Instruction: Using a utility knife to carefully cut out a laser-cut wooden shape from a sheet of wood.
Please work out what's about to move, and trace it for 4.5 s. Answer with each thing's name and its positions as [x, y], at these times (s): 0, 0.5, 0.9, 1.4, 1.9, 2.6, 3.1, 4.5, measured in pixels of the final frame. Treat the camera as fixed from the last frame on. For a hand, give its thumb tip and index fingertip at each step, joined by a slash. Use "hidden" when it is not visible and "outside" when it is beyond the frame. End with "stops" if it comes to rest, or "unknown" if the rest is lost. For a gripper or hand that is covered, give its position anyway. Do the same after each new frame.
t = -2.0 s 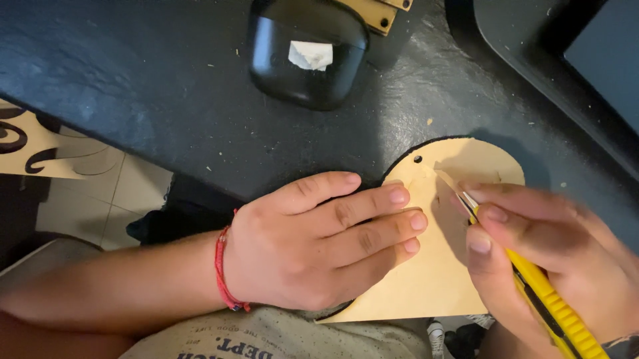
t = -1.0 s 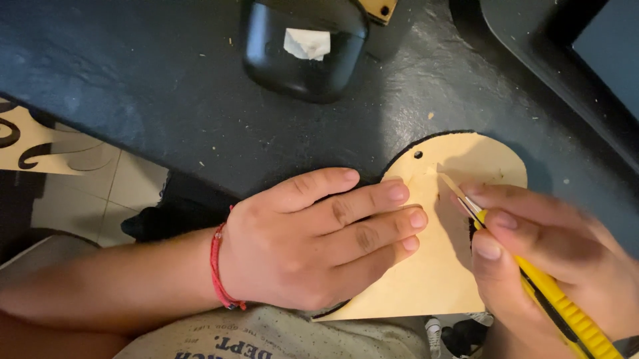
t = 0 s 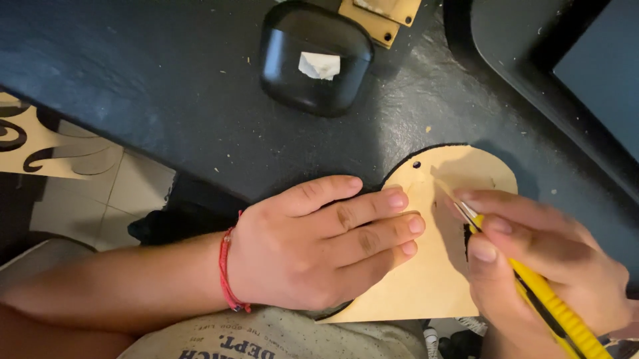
yellow utility knife: [535, 286] [531, 282] [516, 286] [508, 293] [519, 300] [498, 306] [496, 309] [487, 337]
left hand: [405, 247]/[399, 252] [408, 246]/[402, 247] [399, 248]/[408, 243] [403, 247]/[408, 247] [405, 247]/[411, 244] [410, 248]/[408, 245] stops
right hand: [478, 230]/[492, 234] [476, 231]/[484, 220] [474, 243]/[473, 209] [472, 240]/[465, 222] [476, 235]/[476, 237] [462, 243]/[470, 241] [458, 244]/[470, 244] [455, 276]/[466, 259]

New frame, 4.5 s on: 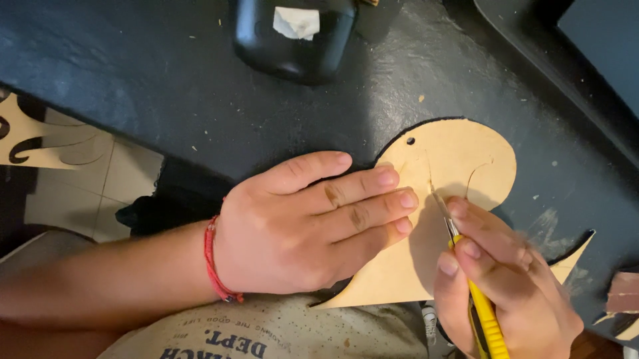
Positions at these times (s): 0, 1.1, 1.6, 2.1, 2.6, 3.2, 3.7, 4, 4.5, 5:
yellow utility knife: [484, 313] [531, 334] [543, 317] [520, 319] [473, 316] [465, 302] [463, 300] [461, 299] [458, 302] [455, 304]
wooden piece with laser-cut letter D: [427, 227] [434, 224] [432, 229] [445, 248] [456, 231] [448, 217] [445, 214] stops
left hand: [401, 227]/[401, 225] [393, 223]/[413, 224] [382, 233]/[405, 229] [418, 274]/[417, 257] [408, 206]/[437, 153] [385, 244]/[430, 151] [388, 234]/[428, 150] [379, 229]/[423, 149] stops
right hand: [452, 254]/[463, 236] [472, 293]/[499, 276] [484, 254]/[541, 248] [459, 248]/[491, 232] [444, 247]/[467, 244] [434, 237]/[453, 239] [433, 240]/[452, 236] [430, 236]/[448, 237] [429, 246]/[437, 243] [425, 245]/[435, 240]

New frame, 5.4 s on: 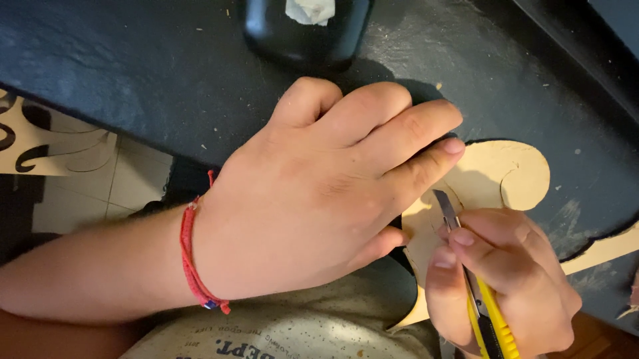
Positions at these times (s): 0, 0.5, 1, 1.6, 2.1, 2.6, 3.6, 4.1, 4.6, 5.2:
yellow utility knife: [481, 304] [477, 305] [487, 303] [482, 302] [483, 306] outside [596, 177] [600, 172] outside outside
wooden piece with laser-cut letter D: [464, 210] [463, 210] [463, 209] [464, 209] [465, 211] [481, 259] [460, 283] outside outside outside
left hand: [394, 226]/[446, 142] [390, 231]/[444, 142] [394, 230]/[446, 141] [396, 227]/[445, 143] [396, 231]/[447, 146] [409, 232]/[462, 161] [382, 232]/[427, 241] outside outside outside
right hand: [448, 241]/[457, 243] [443, 247]/[456, 254] [449, 251]/[461, 243] [443, 242]/[454, 242] [442, 242]/[453, 250] [621, 274]/[634, 266] [545, 168]/[583, 210] [564, 182]/[595, 226] outside outside/[521, 355]

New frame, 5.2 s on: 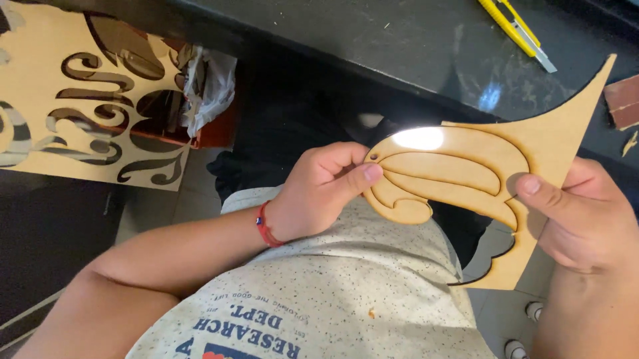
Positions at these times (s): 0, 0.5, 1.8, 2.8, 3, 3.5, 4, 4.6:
wooden piece with laser-cut letter D: [476, 175] [473, 174] [418, 196] [416, 211] [418, 213] [426, 214] [423, 215] [398, 212]
left hand: [378, 171]/[380, 182] [373, 163]/[380, 171] [421, 198]/[429, 175] [433, 185]/[427, 176] [434, 187]/[424, 177] [439, 209]/[438, 180] [440, 214]/[443, 188] [397, 257]/[407, 262]
right hand: [519, 186]/[502, 153] [516, 186]/[501, 150] [453, 194]/[444, 156] [442, 208]/[441, 184] [438, 201]/[441, 176] [456, 213]/[460, 186] [460, 215]/[452, 200] [422, 281]/[420, 255]

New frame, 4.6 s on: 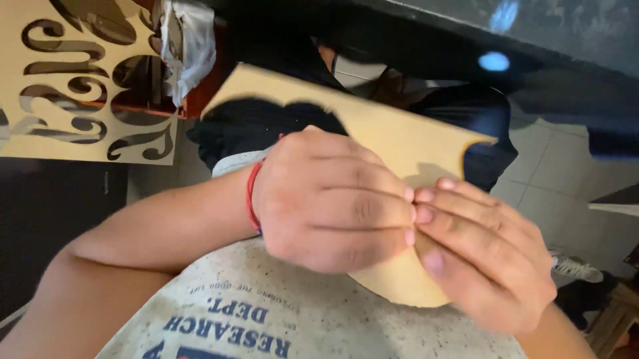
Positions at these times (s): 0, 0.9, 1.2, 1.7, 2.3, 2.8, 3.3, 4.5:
wooden piece with laser-cut letter D: [394, 175] [529, 99] [508, 54] [488, 63] [458, 113] [430, 145] [391, 172] [395, 162]
left hand: [390, 236]/[406, 238] [390, 195]/[415, 145] [400, 152]/[395, 164] [394, 150]/[416, 146] [359, 109]/[397, 176] [324, 64]/[339, 30] [417, 118]/[427, 117] [433, 113]/[437, 113]
right hand: [427, 253]/[424, 223] [491, 244]/[475, 244] [566, 161]/[628, 161] [505, 167]/[473, 133] [483, 186]/[472, 144] [482, 132]/[481, 99] [451, 168]/[430, 143] [457, 163]/[436, 132]

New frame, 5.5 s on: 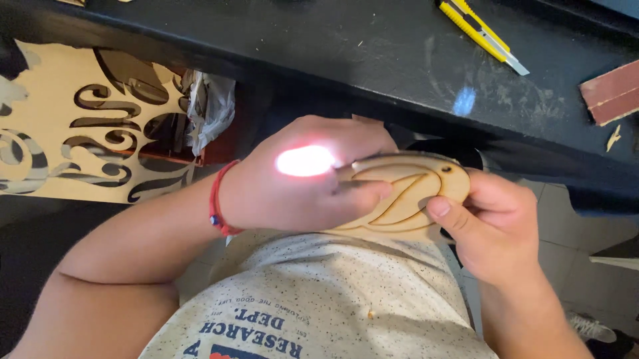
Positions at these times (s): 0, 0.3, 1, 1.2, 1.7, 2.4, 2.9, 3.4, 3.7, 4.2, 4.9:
wooden piece with laser-cut letter D: [387, 202] [443, 174] [450, 166] [456, 151] [454, 121] [377, 122] [402, 168] [423, 198] [419, 200] [396, 217] [401, 224]
left hand: [384, 184]/[383, 185] [385, 227]/[402, 234] [381, 218]/[405, 230] [376, 212]/[402, 227] [373, 202]/[403, 200] [382, 188]/[421, 195] [398, 164]/[414, 143] [414, 175]/[422, 157] [398, 160]/[412, 151] [393, 186]/[388, 167] [394, 195]/[394, 199]
right hand: [433, 205]/[430, 195] [465, 225]/[455, 225] [471, 217]/[454, 228] [488, 198]/[492, 217] [427, 222]/[414, 228] [485, 193]/[424, 186] [540, 224]/[543, 173] [502, 181]/[482, 170] [492, 174]/[476, 168] [429, 183]/[444, 178] [444, 201]/[447, 187]

